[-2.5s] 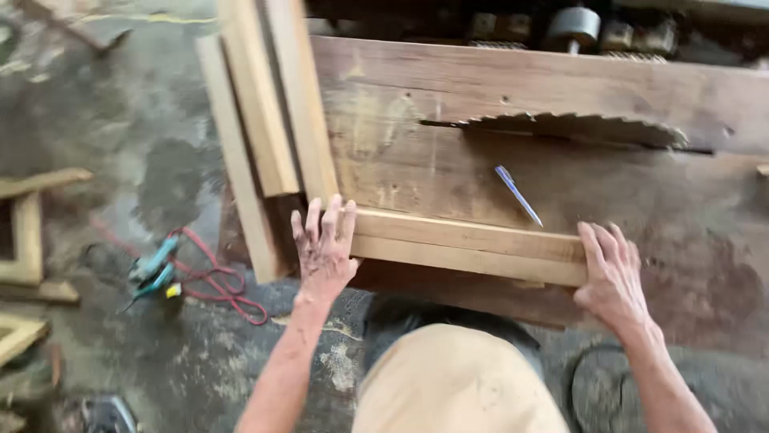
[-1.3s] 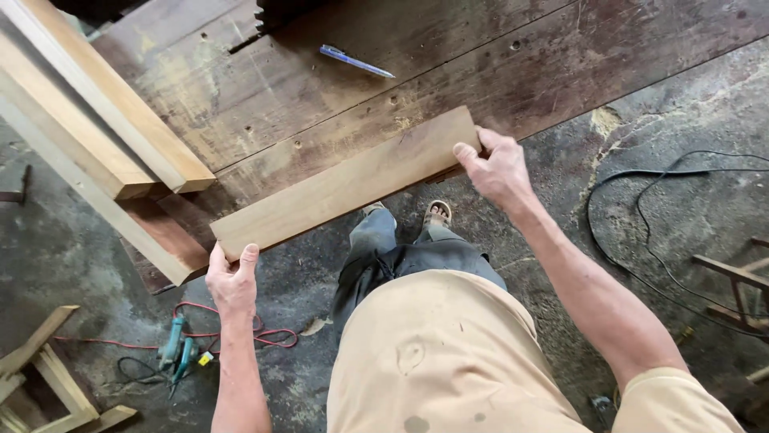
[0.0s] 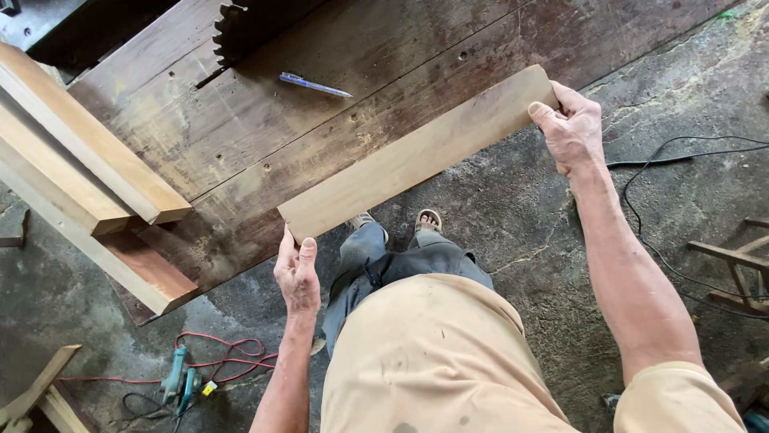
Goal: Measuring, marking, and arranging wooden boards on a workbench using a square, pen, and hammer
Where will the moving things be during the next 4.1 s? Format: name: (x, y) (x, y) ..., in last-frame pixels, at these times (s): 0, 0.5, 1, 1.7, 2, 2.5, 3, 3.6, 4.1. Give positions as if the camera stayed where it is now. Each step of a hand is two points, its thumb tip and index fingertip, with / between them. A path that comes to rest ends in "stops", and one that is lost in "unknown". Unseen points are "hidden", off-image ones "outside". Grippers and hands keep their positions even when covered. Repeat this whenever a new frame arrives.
pair of narrow pale wooden boards: (418, 154) (417, 157) (416, 160) (385, 172) (366, 182) (291, 215) (229, 259) (209, 268) (210, 266)
narrow board with a knot and reddish face: (94, 238) (94, 238) (94, 238) (94, 238) (94, 238) (30, 284) (176, 245) (206, 246) (207, 240)
left hand: (308, 239)/(289, 222) (310, 239)/(286, 220) (311, 237)/(288, 219) (265, 254)/(255, 237) (175, 274)/(170, 263) (84, 347)/(60, 337) (129, 295)/(122, 275) (136, 313)/(79, 284) (134, 314)/(72, 286)
right hand: (533, 103)/(544, 81) (528, 110)/(540, 84) (531, 112)/(544, 89) (485, 139)/(492, 132) (447, 147)/(453, 134) (365, 190)/(378, 167) (327, 195)/(323, 184) (289, 200)/(324, 178) (290, 192)/(314, 178)

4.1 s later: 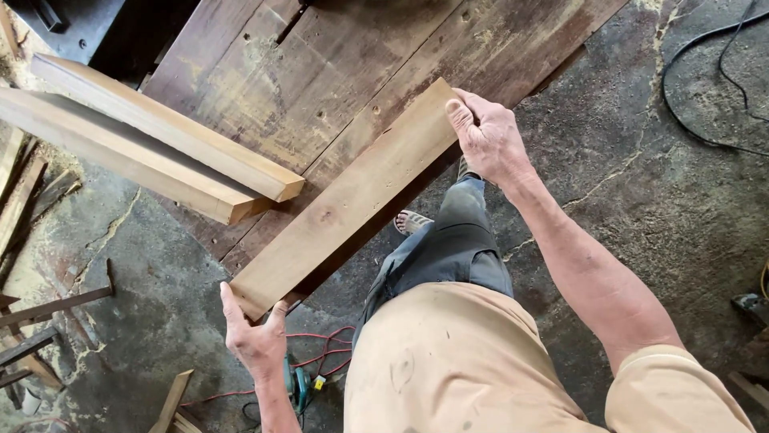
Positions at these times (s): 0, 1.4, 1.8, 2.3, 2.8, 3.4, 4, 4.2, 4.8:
pair of narrow pale wooden boards: (358, 226) hidden (354, 207) (350, 206) (348, 207) (345, 211) hidden hidden hidden
narrow board with a knot and reddish face: (346, 200) (368, 209) (367, 226) (362, 225) (362, 228) (360, 232) stops
left hand: (282, 303)/(221, 286) (301, 297)/(260, 273) (299, 319)/(256, 289) (287, 326)/(237, 302) (282, 333)/(239, 305) (285, 329)/(244, 302) (287, 325)/(243, 302) stops
right hand: (448, 102)/(453, 90) (463, 169)/(441, 111) (463, 179)/(432, 121) (467, 179)/(429, 111) (466, 177)/(433, 115) (466, 180)/(434, 120) (459, 179)/(431, 120) stops

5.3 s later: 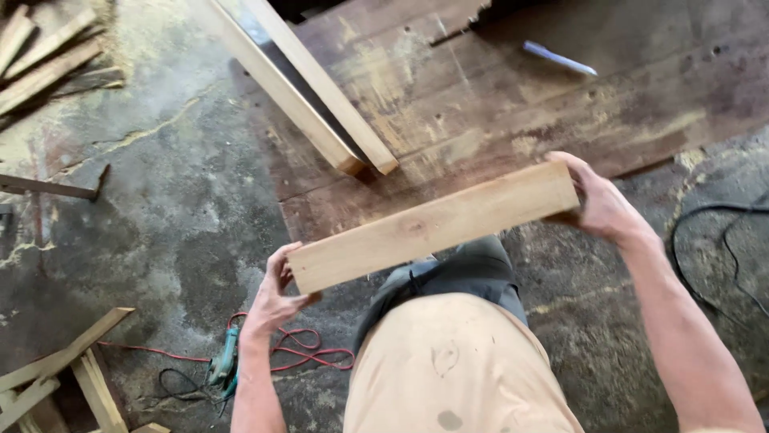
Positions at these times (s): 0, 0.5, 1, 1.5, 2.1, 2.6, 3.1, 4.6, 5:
pair of narrow pale wooden boards: hidden (423, 203) (406, 203) hidden hidden hidden hidden hidden hidden
narrow board with a knot and reddish face: (433, 229) (433, 229) (418, 224) (481, 231) hidden hidden hidden hidden hidden
wide pale board with marked lines: (279, 87) (279, 87) (178, 48) (373, 197) (431, 207) (428, 209) (424, 203) (429, 205) (436, 201)
left hand: (320, 299)/(298, 247) (236, 89)/(253, 54) (120, 74)/(144, 72) (392, 228)/(408, 214) (443, 242)/(462, 222) (292, 281)/(270, 274) (300, 273)/(282, 258) (300, 281)/(292, 258) (297, 282)/(280, 255)
right hand: (544, 222)/(548, 154) (575, 140)/(575, 99) (505, 158)/(491, 139) (558, 158)/(550, 98) (554, 181)/(562, 127) (563, 172)/(567, 185) (565, 182)/(574, 192) (572, 194)/(576, 182) (573, 182)/(582, 180)

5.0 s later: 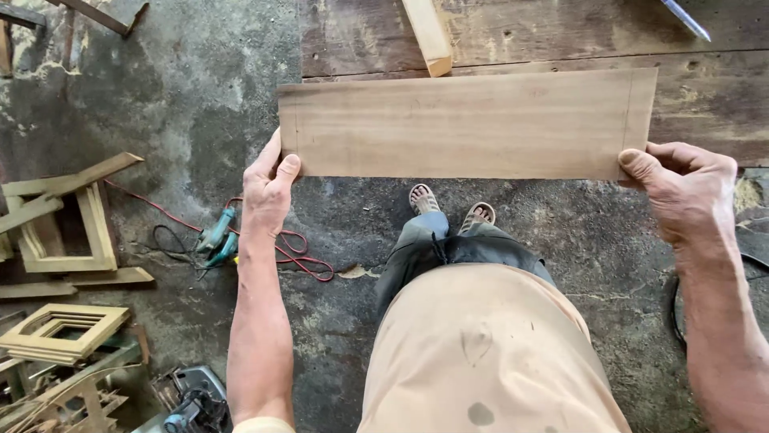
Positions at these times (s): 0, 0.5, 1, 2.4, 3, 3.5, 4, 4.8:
wide pale board with marked lines: (466, 125) (453, 123) (461, 123) (468, 130) (461, 131) (460, 130) (448, 128) (445, 126)
left hand: (296, 155)/(287, 124) (288, 156)/(290, 143) (305, 182)/(288, 134) (310, 186)/(283, 98) (314, 181)/(290, 111) (315, 181)/(290, 110) (297, 168)/(264, 116) (296, 158)/(285, 137)
right hand: (622, 150)/(632, 153) (617, 153)/(611, 151) (618, 154)/(613, 166) (631, 163)/(651, 190) (639, 163)/(634, 171) (636, 163)/(630, 168) (633, 151)/(647, 130) (600, 159)/(617, 140)

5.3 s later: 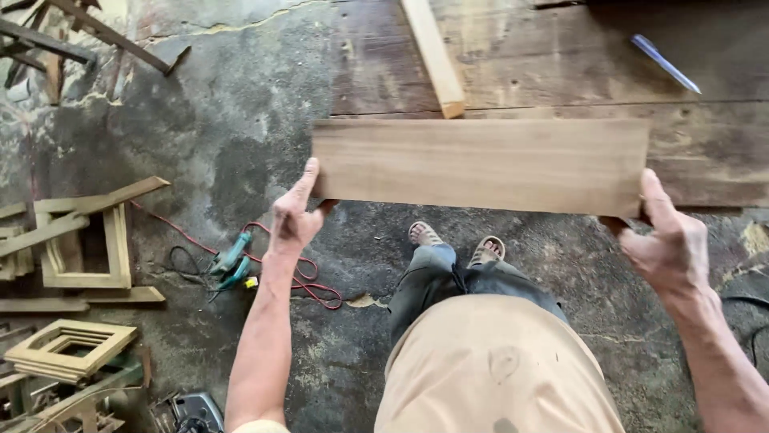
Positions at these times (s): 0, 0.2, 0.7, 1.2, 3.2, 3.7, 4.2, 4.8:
wide pale board with marked lines: (478, 166) (481, 167) (454, 159) stops
blue pen: (666, 64) (666, 64) (666, 64) hidden (644, 10) (629, 336) (624, 357) (594, 306)
dark metal try square: hidden hidden outside outside (335, 134) (418, 201) (506, 182) (529, 181)
left hand: (333, 200)/(312, 163) (318, 202)/(317, 169) (289, 243)/(289, 233) (209, 134)/(213, 129) (276, 105)/(255, 124) (402, 210)/(396, 211) (521, 207)/(518, 201) (554, 208)/(553, 204)
right hand: (615, 224)/(648, 170) (617, 227)/(657, 172) (442, 103)/(443, 84) outside (635, 22)/(644, 11) (672, 330)/(659, 295) (612, 321)/(612, 326) (590, 280)/(584, 264)

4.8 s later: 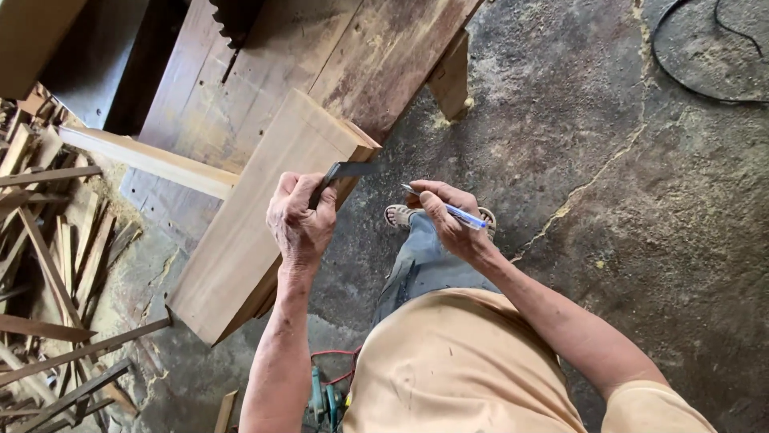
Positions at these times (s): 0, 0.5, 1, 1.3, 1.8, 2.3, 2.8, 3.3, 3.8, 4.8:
blue pen: (446, 208) (440, 201) (416, 193) (402, 189) (399, 190) (396, 191) (400, 194) (394, 195) (398, 189) (405, 243)
left hand: (333, 186)/(328, 185) (336, 181)/(330, 181) (335, 181)/(330, 184) (336, 180)/(329, 183) (338, 178)/(330, 183) (338, 181)/(330, 184) (338, 179)/(331, 183) (337, 179)/(330, 183) (338, 180)/(330, 184) (402, 267)/(382, 238)
right hand: (421, 195)/(410, 188) (415, 188)/(404, 181) (391, 188)/(384, 174) (381, 181)/(374, 162) (377, 178)/(370, 163) (377, 177)/(370, 162) (376, 178)/(371, 163) (373, 179)/(365, 164) (379, 176)/(372, 162) (402, 256)/(398, 242)

